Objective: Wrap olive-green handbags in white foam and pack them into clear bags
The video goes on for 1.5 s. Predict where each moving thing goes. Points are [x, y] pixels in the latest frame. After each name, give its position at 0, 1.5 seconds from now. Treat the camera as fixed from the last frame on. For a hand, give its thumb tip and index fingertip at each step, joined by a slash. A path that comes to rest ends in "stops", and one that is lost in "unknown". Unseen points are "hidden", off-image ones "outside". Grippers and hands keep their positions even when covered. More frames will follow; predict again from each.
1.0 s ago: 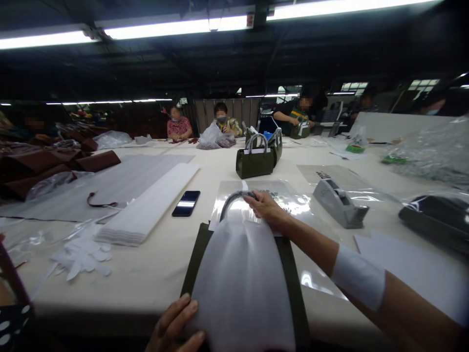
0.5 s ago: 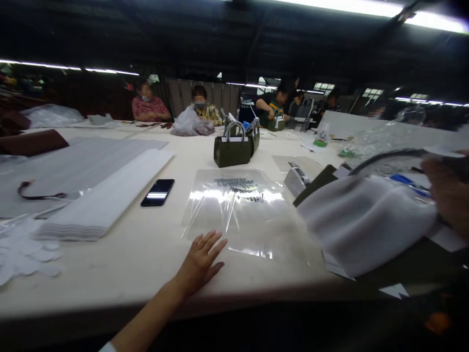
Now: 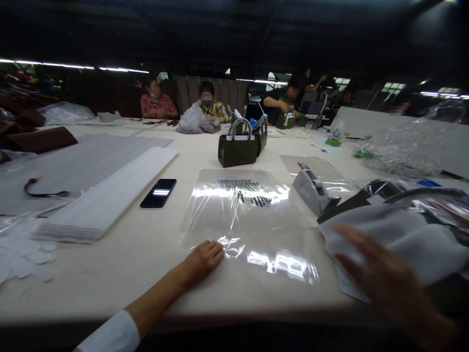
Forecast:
clear printed plastic bag: [245, 217] [229, 223]
left hand: [220, 256]/[223, 258] [213, 261]/[213, 268]
right hand: [330, 256]/[328, 236] [255, 255]/[256, 260]

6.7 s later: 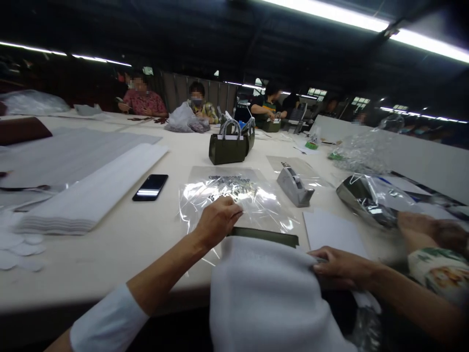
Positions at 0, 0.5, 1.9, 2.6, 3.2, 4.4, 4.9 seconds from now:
foam-wrapped olive-green handbag: hidden [272, 275] hidden [243, 240] [230, 233] [227, 210] [216, 206]
clear printed plastic bag: [234, 210] [230, 210] [238, 206] [232, 207] [224, 224] [228, 218] [212, 218]
left hand: [241, 213]/[242, 214] [241, 253]/[248, 256] [204, 259]/[207, 260] [214, 262]/[217, 270] [184, 270]/[169, 257] [184, 260]/[183, 259] unknown

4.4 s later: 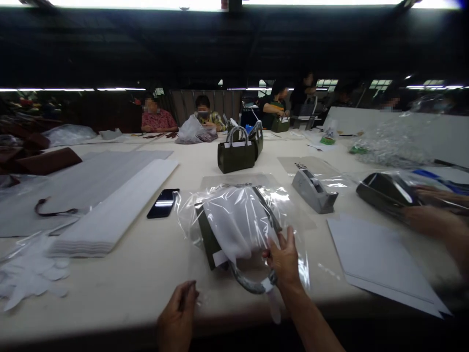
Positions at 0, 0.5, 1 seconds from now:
foam-wrapped olive-green handbag: [236, 225] [224, 221] [224, 221]
clear printed plastic bag: [238, 235] [221, 236] [221, 236]
white cardboard sheet: [380, 259] [380, 259] [361, 248]
right hand: [267, 233]/[290, 225] [353, 269]/[356, 248] [365, 289]/[354, 264]

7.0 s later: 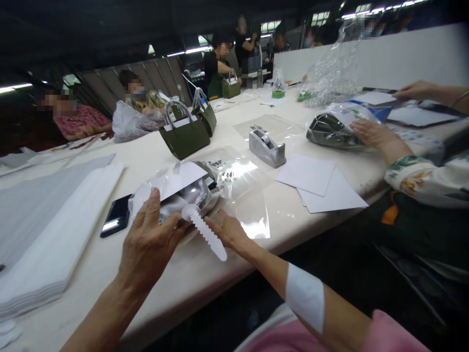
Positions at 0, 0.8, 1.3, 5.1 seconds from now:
foam-wrapped olive-green handbag: [180, 198] [176, 193] [140, 187] hidden
clear printed plastic bag: [176, 200] [172, 197] [143, 197] hidden
white cardboard sheet: [174, 182] [166, 180] [164, 204] hidden
white cardboard sheet with brown back: [196, 221] [190, 208] hidden hidden
olive-green handbag: [185, 137] [185, 137] [185, 137] [159, 233]
left hand: [184, 224]/[182, 219] [172, 216]/[173, 215] [116, 145]/[106, 149] [183, 288]/[187, 278]
right hand: [207, 218]/[213, 216] [195, 218]/[203, 224] [144, 130]/[163, 151] [54, 189]/[74, 179]

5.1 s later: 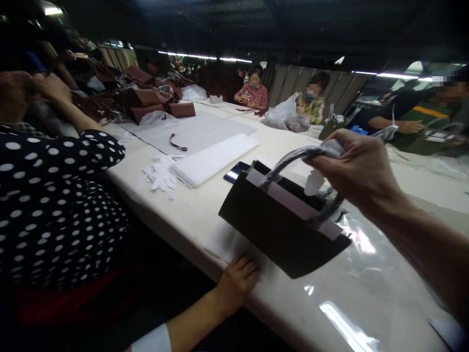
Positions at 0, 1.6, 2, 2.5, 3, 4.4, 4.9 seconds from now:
olive-green handbag: [282, 225] [250, 216] [250, 216] [258, 239] [254, 241] [251, 236] [245, 223]
white foam sheet: [231, 244] [262, 156] [259, 148] [272, 160] [258, 183] [268, 214] [260, 216]
left hand: [256, 275]/[263, 272] [220, 155]/[217, 149] [260, 148]/[258, 149] [243, 184]/[246, 171] [266, 207]/[250, 181] [251, 229]/[252, 230] unknown
right hand: [307, 158]/[320, 159] [277, 145]/[274, 139] [261, 155]/[258, 150] [282, 162]/[278, 164] [280, 176]/[266, 178] [277, 221]/[304, 194] [284, 217]/[308, 191]

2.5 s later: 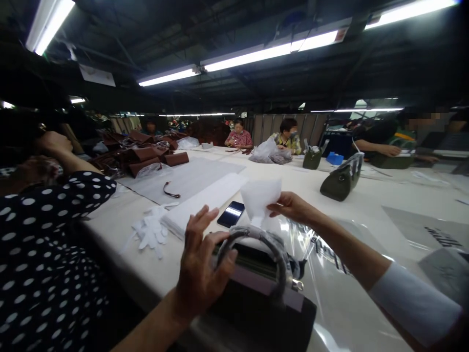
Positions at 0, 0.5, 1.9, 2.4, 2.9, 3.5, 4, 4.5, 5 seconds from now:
olive-green handbag: [260, 303] [257, 306] [255, 297] [246, 279] [257, 282] [275, 302] [266, 283] [256, 279] [260, 274]
white foam sheet: [260, 203] [249, 231] [263, 270] [256, 273] [250, 275] [292, 227] [295, 219] [307, 235] [297, 283]
left hand: [229, 244]/[229, 231] [258, 265]/[236, 239] [246, 296]/[248, 297] unknown
right hand: [268, 207]/[265, 208] [267, 224]/[255, 227] [274, 279]/[296, 241] [281, 273]/[299, 237] [278, 251]/[282, 245] [295, 263]/[301, 266] outside/[313, 344] outside/[321, 328] [324, 348]/[327, 335]

